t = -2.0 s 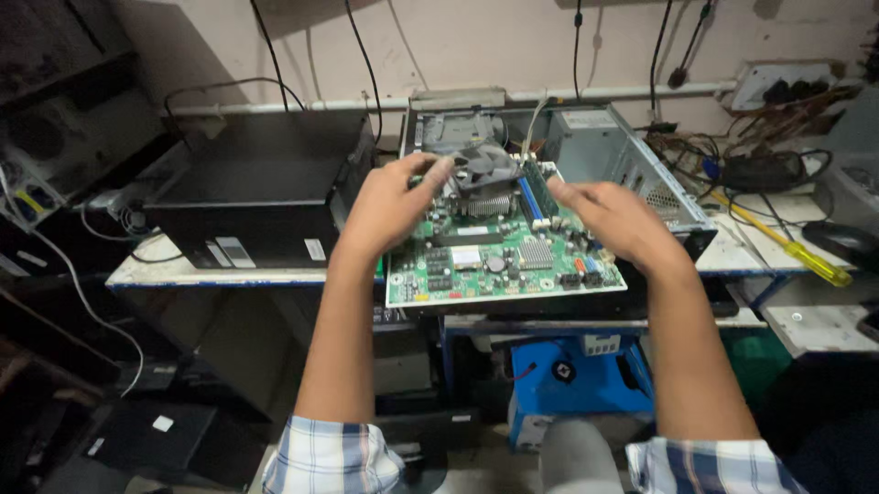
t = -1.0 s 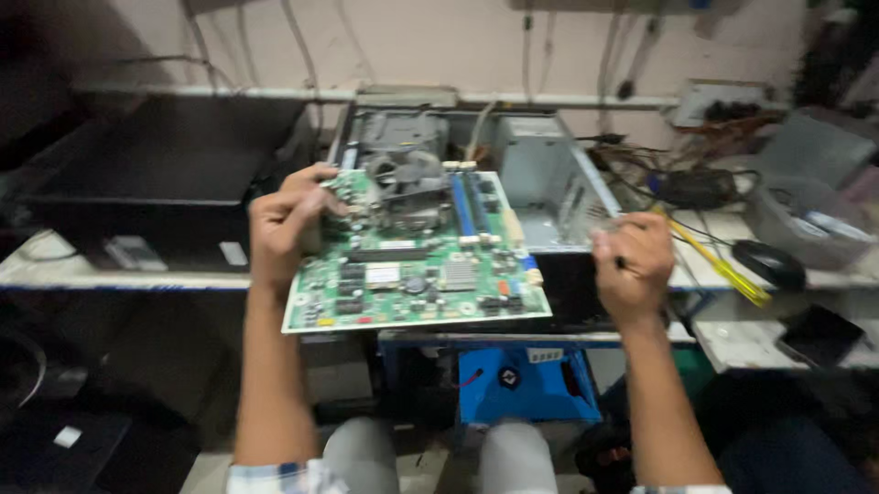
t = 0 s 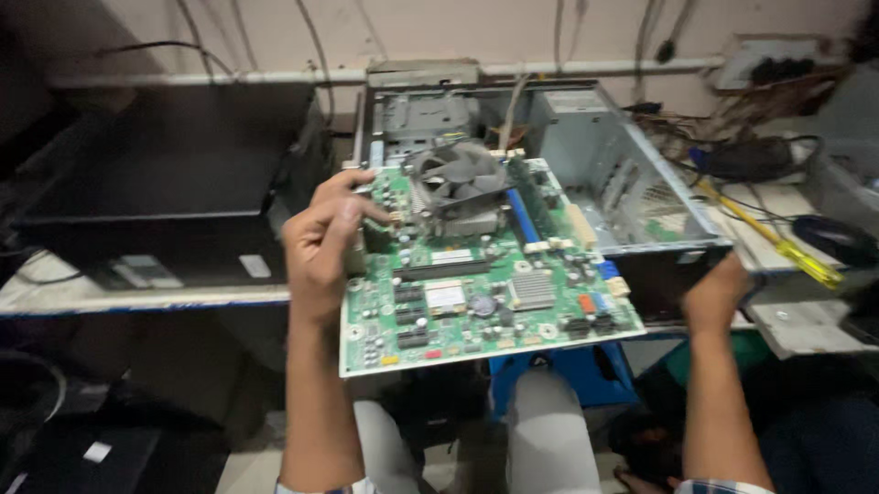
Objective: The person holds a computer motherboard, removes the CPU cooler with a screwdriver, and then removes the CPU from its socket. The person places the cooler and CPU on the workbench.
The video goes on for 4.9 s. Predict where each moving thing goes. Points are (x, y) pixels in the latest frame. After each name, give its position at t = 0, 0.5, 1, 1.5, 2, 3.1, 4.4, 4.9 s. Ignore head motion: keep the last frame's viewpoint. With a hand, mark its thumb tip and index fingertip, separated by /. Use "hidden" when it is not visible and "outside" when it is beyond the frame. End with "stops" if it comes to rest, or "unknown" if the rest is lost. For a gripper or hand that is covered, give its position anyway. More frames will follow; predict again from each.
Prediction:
green computer motherboard: (474, 268) (469, 266) (468, 261) (478, 257) (488, 252) (483, 266) (498, 285) (498, 285)
CPU cooler with fan and heatsink: (457, 187) (450, 190) (448, 182) (455, 178) (465, 175) (462, 192) (476, 211) (476, 211)
long green-handled screwdriver: hidden (800, 117) (560, 22) (563, 27) (569, 20) (549, 21) hidden (563, 52)
left hand: (356, 209)/(383, 219) (352, 211)/(379, 220) (349, 208)/(378, 221) (348, 205)/(379, 221) (356, 204)/(386, 217) (355, 216)/(381, 228) (379, 170)/(389, 179) (527, 128)/(550, 121)
right hand: (711, 265)/(717, 251) (847, 11)/outside outside outside outside outside unknown

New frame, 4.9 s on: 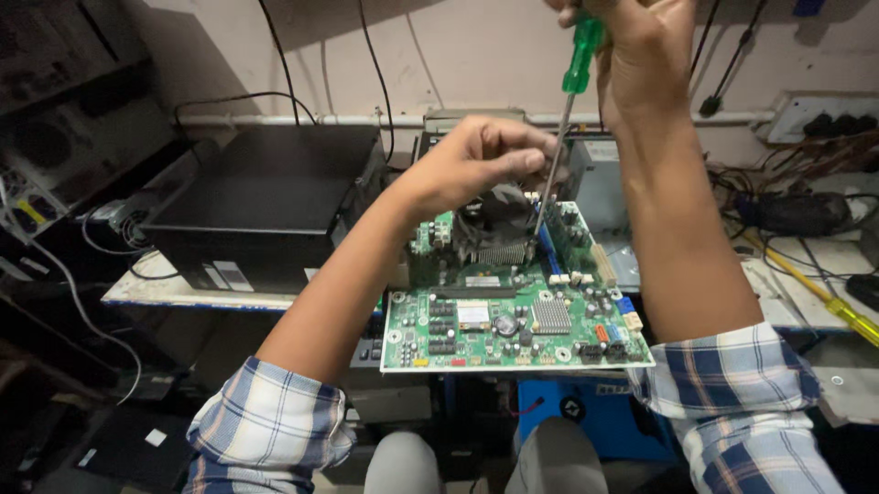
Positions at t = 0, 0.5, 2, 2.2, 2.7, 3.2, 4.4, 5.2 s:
long green-handled screwdriver: (570, 99) (557, 91) (564, 105) (570, 102) (568, 107) (567, 108) outside outside
left hand: (540, 155)/(562, 152) (544, 148)/(562, 156) (597, 68)/(581, 80) (592, 65)/(603, 75) (568, 61)/(589, 86) (569, 73)/(576, 93) (626, 19)/outside (603, 3)/outside

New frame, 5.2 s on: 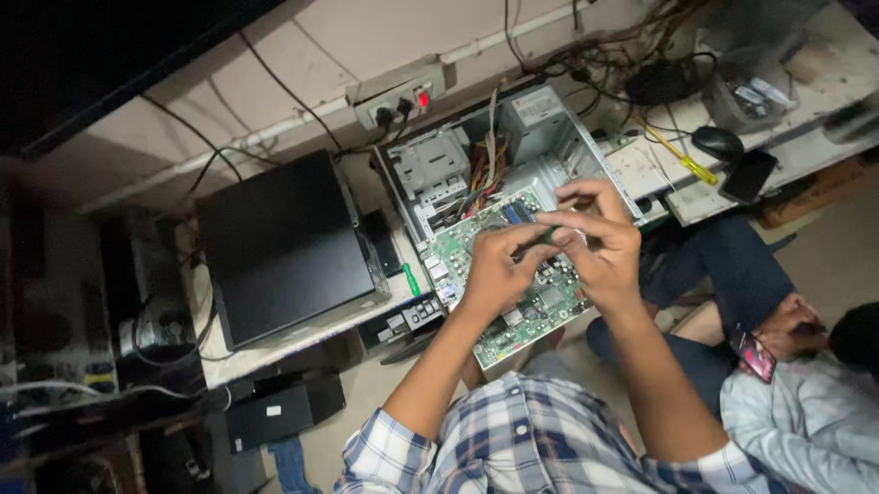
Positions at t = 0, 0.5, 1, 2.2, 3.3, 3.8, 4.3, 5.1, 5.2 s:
long green-handled screwdriver: (549, 237) (555, 225) (533, 243) (530, 247) (522, 239) (520, 248) (517, 214) (464, 191) (465, 187)
left hand: (547, 245)/(548, 227) (561, 242)/(554, 219) (537, 248)/(544, 236) (549, 244)/(551, 234) (546, 246)/(543, 237) (537, 252)/(532, 249) (510, 235)/(515, 225) (463, 226)/(467, 214) (463, 225)/(467, 215)
right hand: (556, 226)/(546, 211) (569, 205)/(566, 194) (535, 214)/(564, 213) (569, 254)/(549, 229) (558, 248)/(554, 221) (557, 253)/(542, 227) (518, 213)/(542, 185) (447, 193)/(473, 171) (447, 191)/(472, 169)

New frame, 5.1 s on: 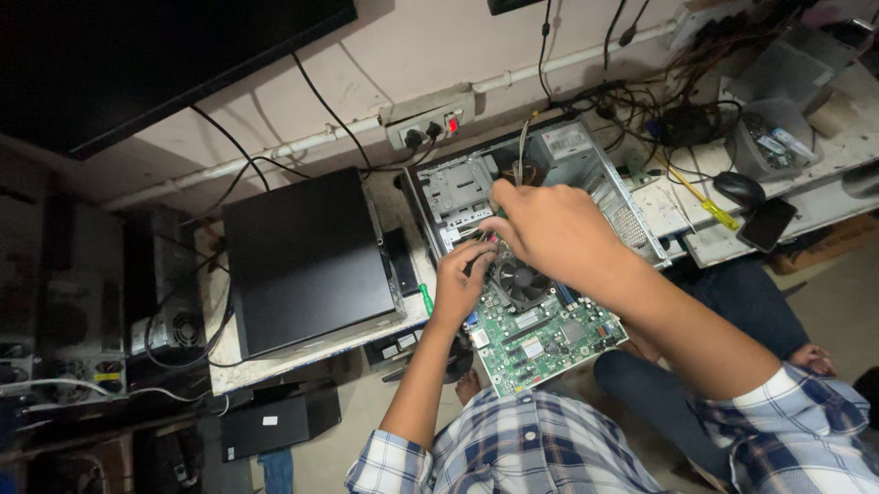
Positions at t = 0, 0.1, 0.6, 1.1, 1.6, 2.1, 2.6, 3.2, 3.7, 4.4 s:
long green-handled screwdriver: (496, 222) (497, 218) (478, 225) (483, 205) (507, 237) (503, 241) (483, 226) (503, 232) (498, 244) (474, 270)
left hand: (489, 255)/(494, 245) (489, 254)/(493, 245) (479, 269)/(481, 257) (491, 264)/(492, 254) (495, 263)/(501, 257) (495, 268)/(499, 261) (475, 264)/(480, 257) (494, 265)/(498, 257) stops
right hand: (484, 224)/(510, 205) (484, 222)/(509, 203) (481, 215)/(473, 215) (501, 181)/(488, 211) (535, 208)/(563, 189) (560, 249)/(571, 229) (571, 254)/(576, 234) (552, 269)/(549, 233) (535, 191)/(523, 233) (475, 226)/(492, 250)

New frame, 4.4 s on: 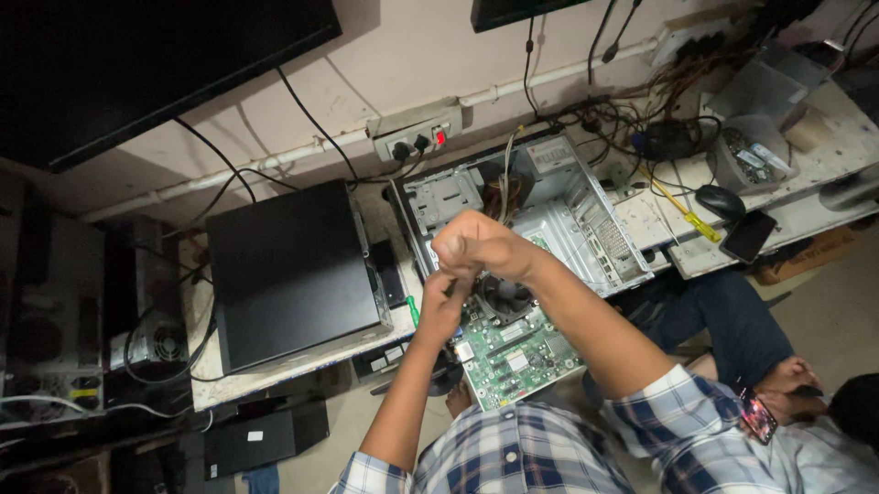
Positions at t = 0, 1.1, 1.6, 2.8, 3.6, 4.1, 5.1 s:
long green-handled screwdriver: (452, 283) (464, 255) hidden (475, 247) (458, 266) (473, 248) (457, 275)
left hand: (470, 275)/(474, 275) (484, 260)/(489, 250) (491, 265)/(487, 244) (479, 260)/(478, 241) (470, 269)/(473, 264) stops
right hand: (449, 241)/(467, 264) (500, 261)/(471, 245) (525, 189)/(503, 235) (488, 191)/(479, 224) (461, 213)/(467, 244) (448, 231)/(475, 243) (482, 266)/(486, 250)

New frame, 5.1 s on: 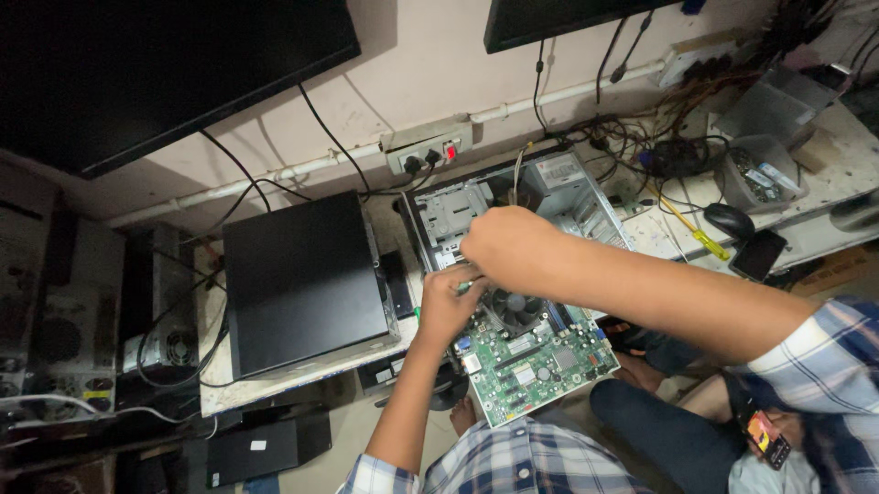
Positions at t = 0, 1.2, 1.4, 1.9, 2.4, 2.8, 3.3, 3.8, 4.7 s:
CPU cooler with fan and heatsink: (516, 307) (516, 307) (516, 307) (516, 307) (506, 302) (499, 303) (434, 269) (441, 269) (433, 270)
long green-handled screwdriver: (466, 284) (481, 262) (501, 264) (530, 252) (559, 240) (582, 231) (599, 291) (582, 285) (568, 295)
left hand: (481, 282)/(484, 274) (501, 319)/(464, 288) (502, 316)/(466, 288) (510, 323)/(469, 282) (528, 348)/(479, 285) (509, 335)/(479, 289) (400, 278)/(433, 260) (404, 278)/(452, 267) (399, 280)/(448, 268)
right hand: (491, 276)/(495, 260) (498, 268)/(498, 249) (506, 272)/(524, 250) (512, 270)/(515, 252) (508, 264)/(523, 242) (586, 238)/(581, 238) (612, 296)/(593, 296) (589, 295)/(575, 295) (576, 308)/(569, 302)

